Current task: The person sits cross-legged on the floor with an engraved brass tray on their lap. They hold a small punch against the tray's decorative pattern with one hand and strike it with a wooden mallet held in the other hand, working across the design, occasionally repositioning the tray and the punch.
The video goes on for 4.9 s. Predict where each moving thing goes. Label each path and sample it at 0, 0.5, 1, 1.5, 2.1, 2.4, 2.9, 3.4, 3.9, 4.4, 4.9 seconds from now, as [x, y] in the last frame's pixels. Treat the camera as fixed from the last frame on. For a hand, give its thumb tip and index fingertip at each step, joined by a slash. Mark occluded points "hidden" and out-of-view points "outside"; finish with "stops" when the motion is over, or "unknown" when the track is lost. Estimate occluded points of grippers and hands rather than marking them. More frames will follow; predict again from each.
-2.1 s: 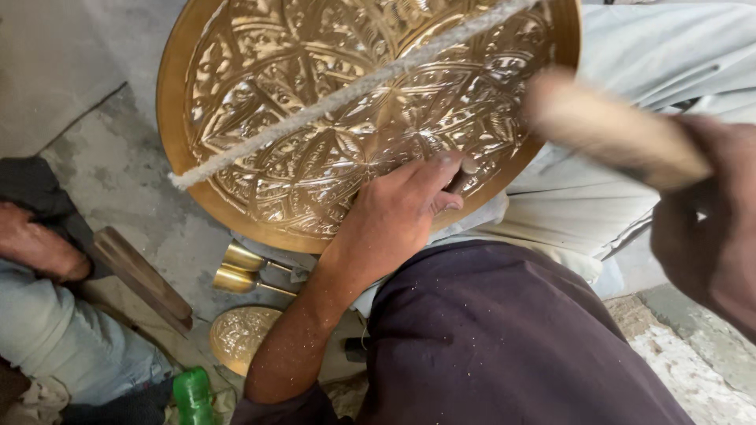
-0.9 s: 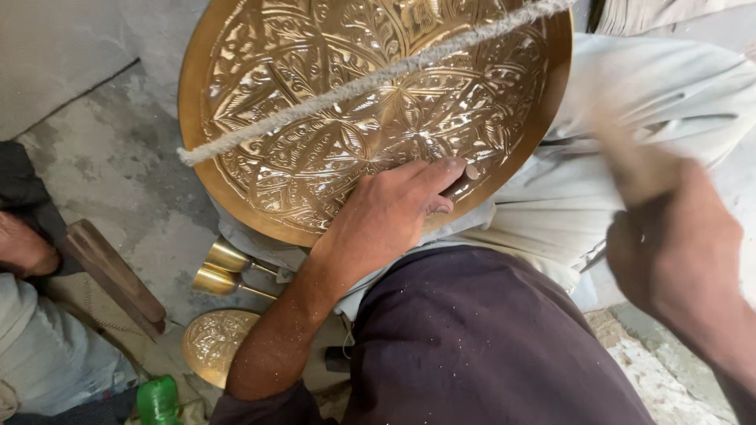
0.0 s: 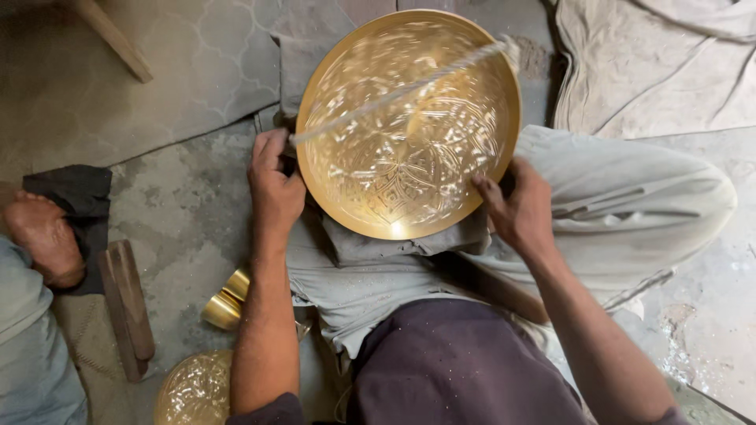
engraved brass tray with rope: [408, 124] [403, 131] [409, 139] [398, 151] [399, 135] [400, 129] [390, 110] stops
small engraving punch: [283, 151] [268, 135] [293, 169] [294, 226] [292, 202] [293, 187] [308, 201] [444, 146] [458, 147] [455, 156] [456, 167]
wooden mallet stick: [494, 289] [494, 289] [494, 289] [494, 289] [494, 289] [494, 289] [478, 255] [569, 253] [639, 92] [552, 143] [619, 156]
left hand: [308, 142]/[297, 120] [283, 136]/[274, 122] [316, 180]/[303, 173] [327, 219]/[313, 198] [322, 199]/[311, 184] [322, 193]/[314, 185] [332, 204]/[317, 193] [454, 164]/[446, 141] [466, 166]/[458, 148] [461, 168]/[453, 155] [457, 182]/[462, 158]
right hand: [478, 174]/[495, 164] [468, 178]/[498, 152] [490, 176]/[496, 170] [486, 174]/[494, 160] [454, 19]/[461, 23] [456, 145]/[524, 85] [461, 238]/[468, 227] [593, 275]/[592, 265] [612, 143]/[619, 127] [581, 125]/[571, 115] [600, 175]/[597, 163]

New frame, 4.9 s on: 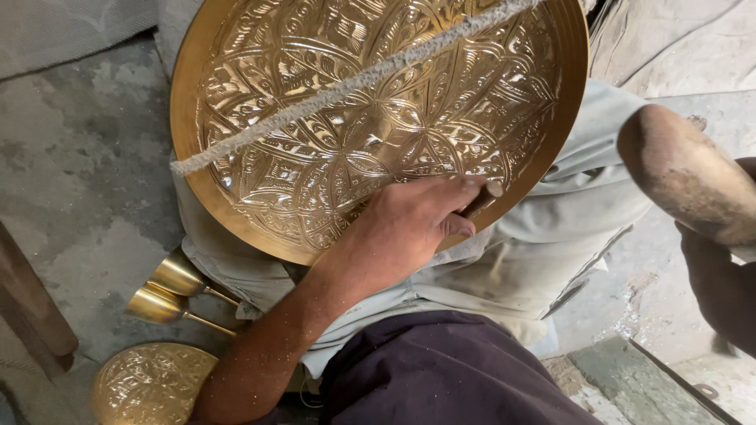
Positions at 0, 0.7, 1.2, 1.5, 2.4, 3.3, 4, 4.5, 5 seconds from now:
small engraving punch: [478, 202] [503, 227] [487, 209] [484, 207] [487, 237] [481, 185] [471, 185] stops
wooden mallet stick: [697, 183] [636, 229] [680, 195] [677, 192] [640, 245] [672, 219] [564, 181] [586, 190] [623, 186]
left hand: [478, 226]/[490, 189] [468, 228]/[504, 225] [462, 227]/[485, 206] [457, 228]/[480, 207] [459, 235]/[486, 230] [487, 216]/[485, 175] [472, 203]/[475, 171] [468, 202]/[477, 173] [459, 199]/[482, 173]
right hand: [670, 216]/[670, 197] [623, 236]/[650, 213] [620, 240]/[644, 216] [602, 252]/[645, 216] [583, 259]/[617, 237] [613, 258]/[641, 237] [634, 195]/[643, 168] [639, 197]/[631, 172] [634, 198]/[628, 177]

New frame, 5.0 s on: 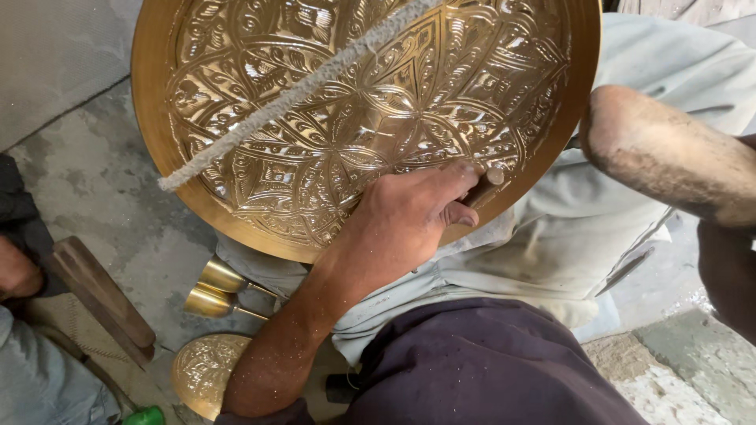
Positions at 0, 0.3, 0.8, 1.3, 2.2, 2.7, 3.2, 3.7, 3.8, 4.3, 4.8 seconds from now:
small engraving punch: [481, 189] [483, 183] [486, 183] [483, 182] [484, 179] [483, 182] [473, 180] [473, 184] [480, 184] [185, 289] [218, 348]
wooden mallet stick: [679, 159] [730, 155] [702, 146] [689, 145] [621, 161] [665, 148] [710, 123] [596, 180] [653, 166] [706, 165] [709, 223]
left hand: [467, 204]/[488, 175] [458, 200]/[478, 178] [453, 203]/[482, 173] [468, 204]/[487, 171] [470, 204]/[480, 173] [452, 200]/[483, 167] [465, 204]/[478, 173] [452, 200]/[475, 177] [458, 202]/[477, 178] [214, 283]/[185, 274] [225, 337]/[207, 334]
right hand: [685, 181]/[676, 156] [683, 168]/[672, 143] [684, 184]/[678, 158] [703, 175]/[701, 146] [673, 193]/[719, 131] [696, 200]/[694, 151] [708, 187]/[695, 144] [693, 189]/[686, 146] [683, 199]/[694, 146] [652, 196]/[683, 186] [659, 236]/[698, 211]

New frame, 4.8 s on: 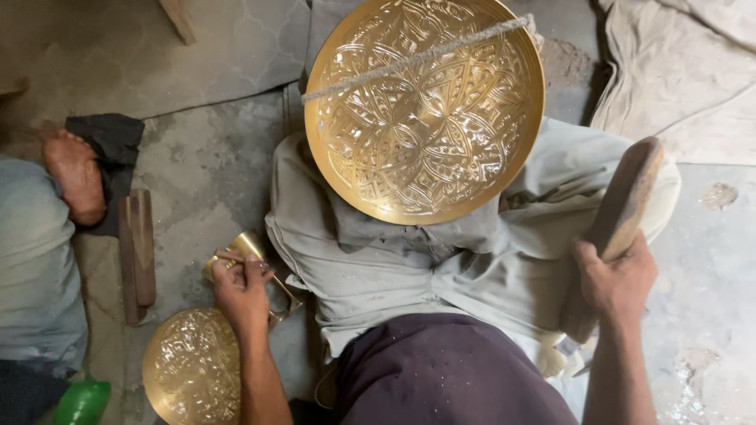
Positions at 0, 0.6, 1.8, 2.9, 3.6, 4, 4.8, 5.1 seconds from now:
engraved brass tray with rope: [424, 104] [424, 104] [418, 97] [414, 76] stops
small engraving punch: [242, 260] [264, 263] [284, 91] [391, 3] [403, 37] hidden hidden hidden
wooden mallet stick: [612, 236] [616, 262] [550, 5] outside outside outside [441, 2] outside
left hand: [252, 251]/[239, 247] [282, 261]/[272, 258] [304, 107]/[295, 88] [414, 6]/[402, 0] [413, 40]/[405, 39] [411, 54]/[403, 50] [402, 84]/[393, 90] [405, 82]/[397, 76]
right hand: [580, 241]/[607, 232] [586, 263]/[608, 253] [533, 36]/outside [591, 43]/outside outside outside outside outside

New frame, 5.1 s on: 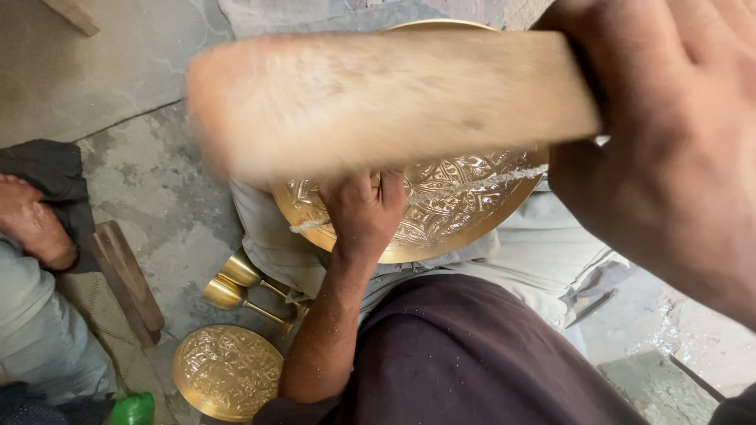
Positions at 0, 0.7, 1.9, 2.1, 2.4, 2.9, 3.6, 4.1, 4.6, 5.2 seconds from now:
small engraving punch: hidden [387, 172] [428, 115] [428, 116] [426, 120] [425, 138] [422, 142] [403, 150] [373, 148] [370, 175]
wooden mallet stick: [413, 100] [462, 105] [659, 190] [654, 148] [567, 97] [512, 130] [558, 147] [465, 124] [483, 114] [409, 132]
left hand: [404, 159]/[393, 151] [418, 148]/[406, 140] [438, 132]/[432, 86] [432, 134]/[436, 91] [430, 141]/[432, 102] [425, 144]/[436, 115] [418, 149]/[435, 127] [409, 155]/[407, 129] [398, 158]/[382, 152] [400, 160]/[387, 149]
right hand: [568, 87]/[556, 52] [558, 88]/[559, 74] [586, 211]/[630, 186] [580, 184]/[632, 143] [597, 160]/[603, 107] [583, 176]/[598, 124] [563, 190]/[594, 141] [558, 150]/[553, 118] [536, 154]/[552, 106] [510, 132]/[506, 102]

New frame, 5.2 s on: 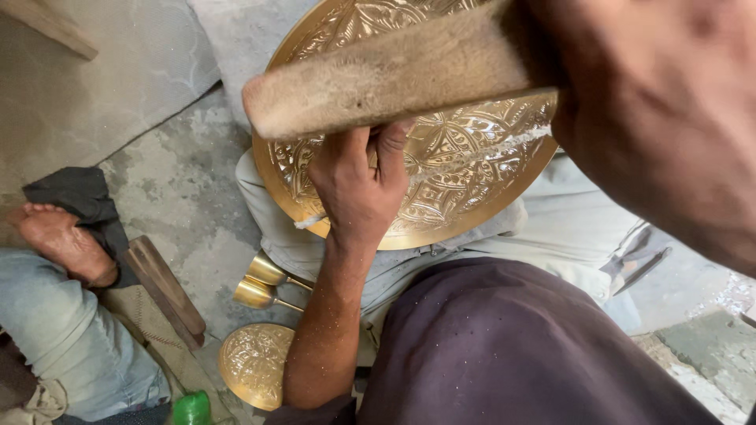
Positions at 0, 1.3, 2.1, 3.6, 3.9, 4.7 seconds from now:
small engraving punch: [373, 139] [410, 83] [407, 80] [365, 101] [369, 108] [326, 136]
wooden mallet stick: [408, 73] [675, 48] [541, 14] outside outside [723, 65]
left hand: [405, 116]/[388, 107] [429, 97]/[414, 63] [424, 101]/[406, 74] [391, 113]/[378, 100] [396, 119]/[375, 100] [359, 142]/[339, 131]
right hand: [536, 50]/[527, 5] [607, 121]/[674, 63] [561, 60]/outside outside [602, 43]/outside [642, 193]/[699, 135]

